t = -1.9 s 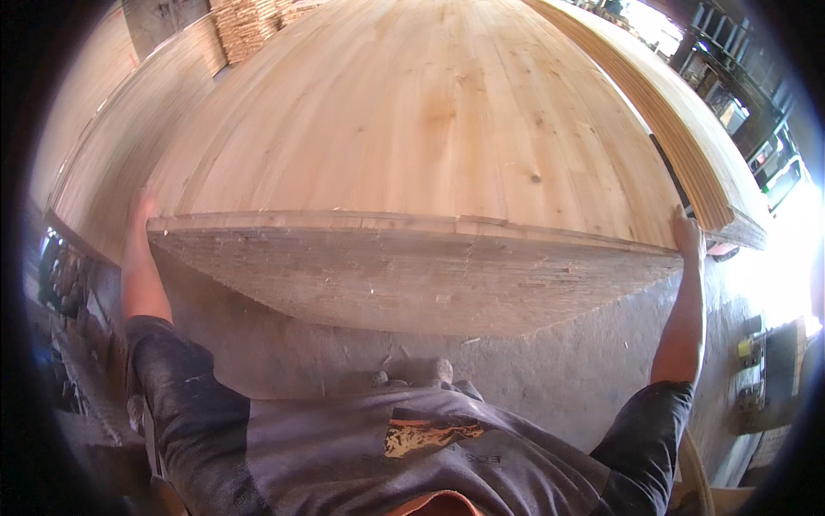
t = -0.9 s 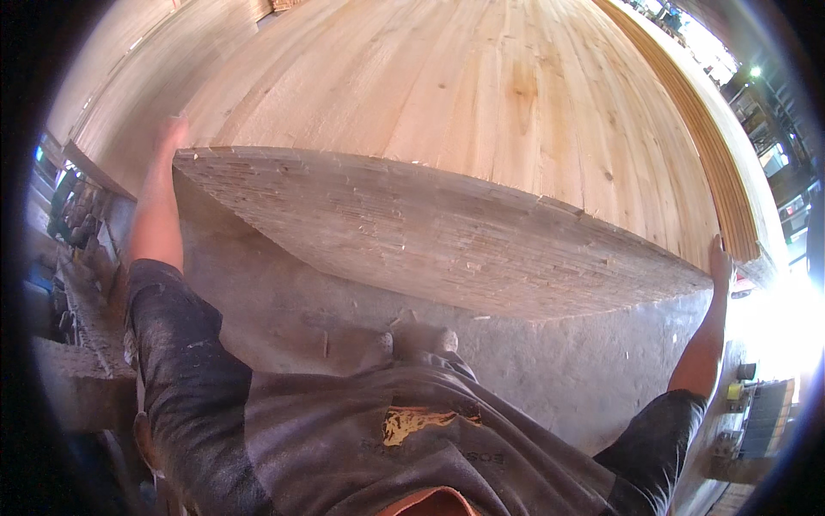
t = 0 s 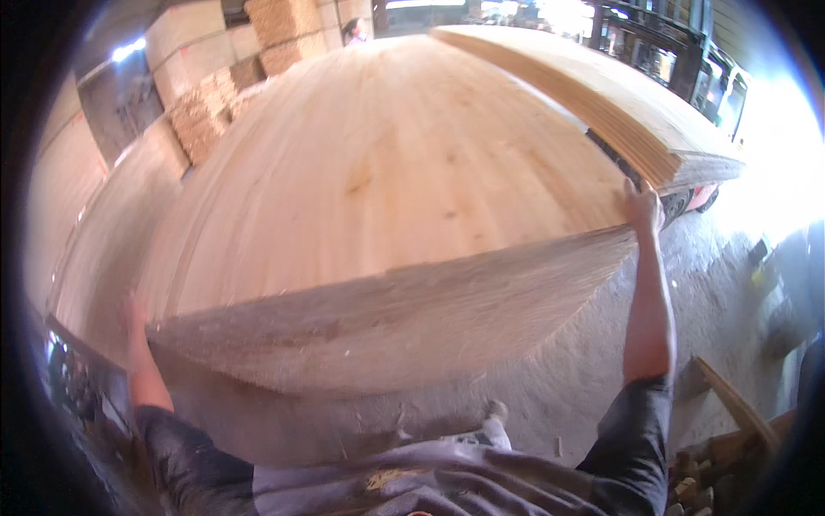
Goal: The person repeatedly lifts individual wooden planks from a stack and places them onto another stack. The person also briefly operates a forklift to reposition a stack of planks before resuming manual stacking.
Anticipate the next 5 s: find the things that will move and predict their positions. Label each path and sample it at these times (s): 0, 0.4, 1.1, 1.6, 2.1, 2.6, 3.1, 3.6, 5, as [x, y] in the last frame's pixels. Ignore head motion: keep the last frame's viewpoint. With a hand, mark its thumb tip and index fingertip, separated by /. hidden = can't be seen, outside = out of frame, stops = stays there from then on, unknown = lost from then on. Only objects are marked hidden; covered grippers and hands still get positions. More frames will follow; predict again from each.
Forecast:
large pale wooden panel: [612, 84] [612, 84] [628, 102] [623, 96] [604, 98] [611, 101] [609, 115] [532, 147] [333, 169]
left hand: [137, 299]/[130, 295] [186, 286]/[176, 285] [652, 121]/[642, 130] [634, 125]/[632, 126] [613, 123]/[608, 130] [616, 124]/[597, 129] [638, 161]/[617, 172] [445, 249]/[438, 263] [128, 321]/[130, 321]
right hand: [629, 185]/[641, 186] [619, 212]/[621, 208] [619, 222]/[622, 213] [622, 225]/[625, 214] [629, 213]/[629, 210] [628, 213]/[628, 211] [664, 234]/[655, 230] [766, 229]/[750, 214] [522, 256]/[518, 295]

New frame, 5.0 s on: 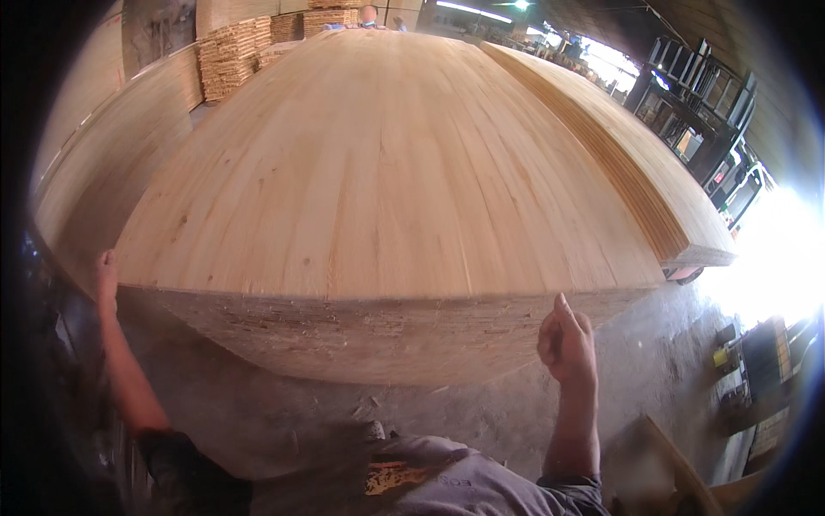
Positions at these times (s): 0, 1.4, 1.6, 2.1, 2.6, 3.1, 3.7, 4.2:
large pale wooden panel: [380, 155] [401, 175] [372, 177] [366, 175] [389, 171] [378, 170] stops
left hand: [111, 251]/[113, 251] [129, 222]/[124, 227] [126, 222]/[121, 225] [133, 223]/[125, 224] [129, 216]/[123, 221] [131, 214]/[124, 221] [162, 235]/[158, 219] [208, 229]/[220, 209]
right hand: [564, 298]/[551, 330] [633, 238]/[643, 248] [633, 243]/[642, 249] [635, 238]/[645, 250] [615, 244]/[606, 260] [599, 290]/[580, 302] [573, 251]/[565, 263] [567, 249]/[557, 262]

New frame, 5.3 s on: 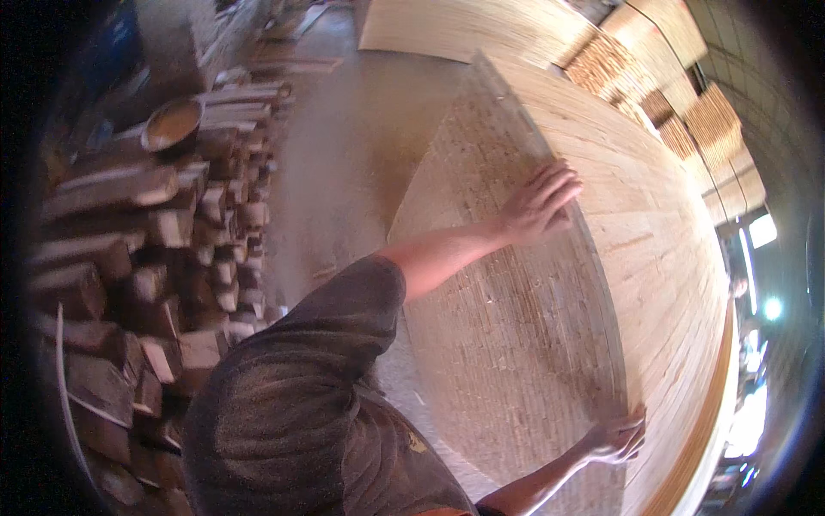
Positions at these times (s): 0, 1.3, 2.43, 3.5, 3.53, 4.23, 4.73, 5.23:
left hand: [572, 223]/[577, 182] [471, 91]/[484, 85] [483, 85]/[491, 94] [592, 104]/[590, 106] [598, 106]/[597, 108] [642, 118]/[645, 122] [594, 75]/[599, 83] [601, 101]/[603, 106]
right hand: [641, 414]/[642, 408] [574, 157]/[590, 167] [460, 154]/[453, 158] [631, 116]/[627, 120] [629, 115]/[626, 118] [505, 90]/[499, 92] [440, 72]/[434, 77] [408, 69]/[405, 74]

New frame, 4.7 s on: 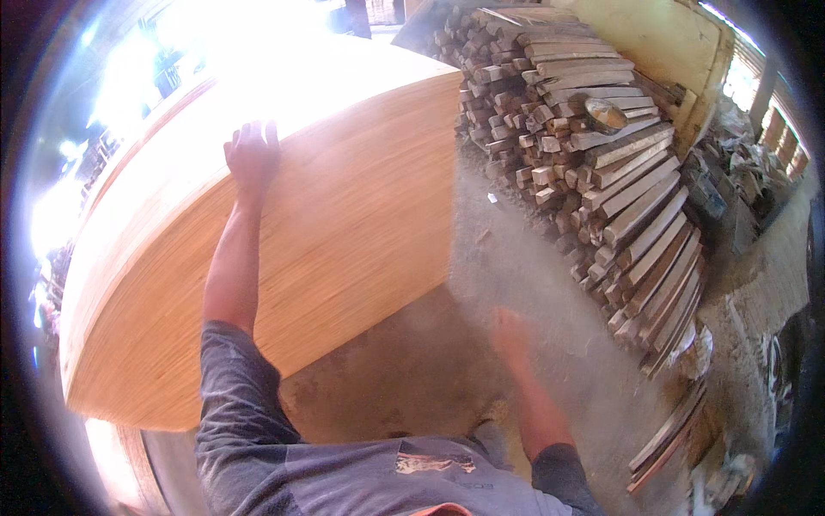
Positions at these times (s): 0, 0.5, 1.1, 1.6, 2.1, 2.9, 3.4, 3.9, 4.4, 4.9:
large pale wooden panel: hidden hidden [181, 92] [181, 92] [181, 92] [243, 50] [238, 54] [248, 52] [265, 88] [290, 92]
left hand: [263, 126]/[257, 129] [259, 137]/[258, 139] [338, 79]/[328, 95] [426, 55]/[405, 58] unknown
right hand: [498, 315]/[500, 313] [525, 205]/[523, 209] [467, 89]/[464, 90] [403, 40]/[401, 38] [340, 25]/[336, 28] [295, 31]/[295, 31] [298, 31]/[296, 30] [315, 31]/[308, 29] [335, 31]/[331, 29] [372, 33]/[369, 31]

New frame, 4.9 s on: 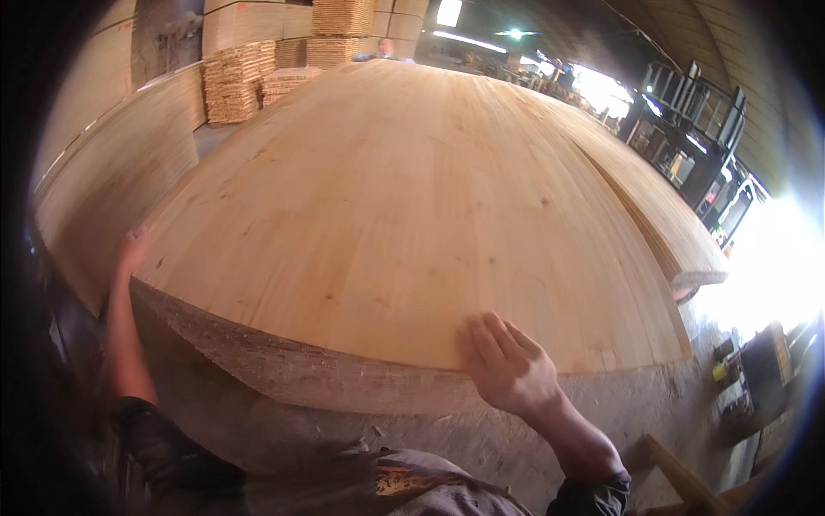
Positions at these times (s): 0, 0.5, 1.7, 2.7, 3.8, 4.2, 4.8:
large pale wooden panel: [400, 200] [403, 172] [398, 191] [471, 194] stops
large pale wooden panel: [651, 187] [651, 187] [651, 187] [651, 187] [669, 203] [662, 197] [579, 209]
left hand: [143, 228]/[135, 236] [147, 222]/[134, 233] [140, 220]/[129, 228] [147, 225]/[137, 223] [676, 232]/[668, 244] [672, 241]/[664, 244] [546, 232]/[523, 240]
right hand: [481, 347]/[474, 331] [535, 270]/[539, 251] [643, 262]/[651, 275] [675, 295]/[659, 304] [682, 262]/[688, 253] [680, 262]/[683, 255] [685, 298]/[691, 277]

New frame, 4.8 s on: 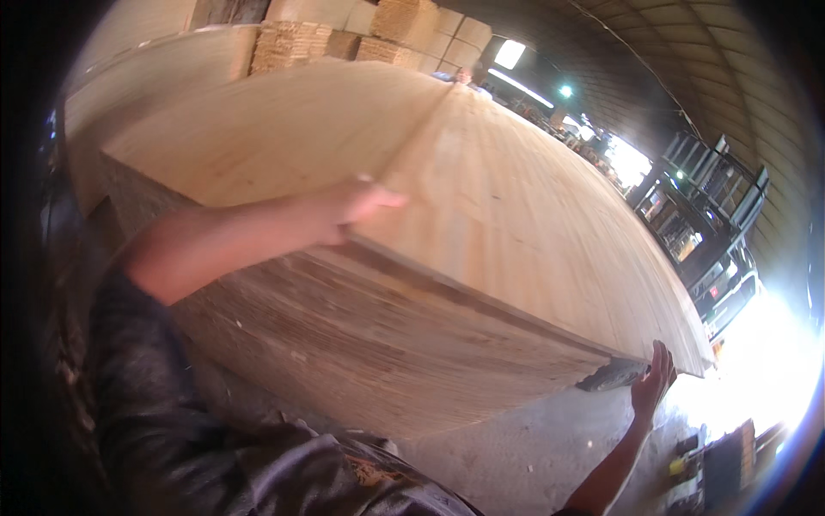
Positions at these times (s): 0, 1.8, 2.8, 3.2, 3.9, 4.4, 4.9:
large pale wooden panel: [509, 213] [350, 187] [384, 201] [424, 192] stops
large pale wooden panel: hidden [616, 226] [616, 226] [616, 226] [657, 272] [655, 263] [652, 260]
left hand: [414, 200]/[398, 213] [128, 129]/[118, 138] [126, 130]/[122, 131] [174, 88]/[172, 82] [648, 302]/[633, 298] [644, 288]/[638, 291] [635, 282]/[627, 285]
right hand: [644, 369]/[658, 342] [601, 310]/[612, 301] [602, 307]/[611, 325] [660, 354]/[644, 361] [570, 350]/[576, 340] [571, 360]/[576, 353] [587, 345]/[585, 342]

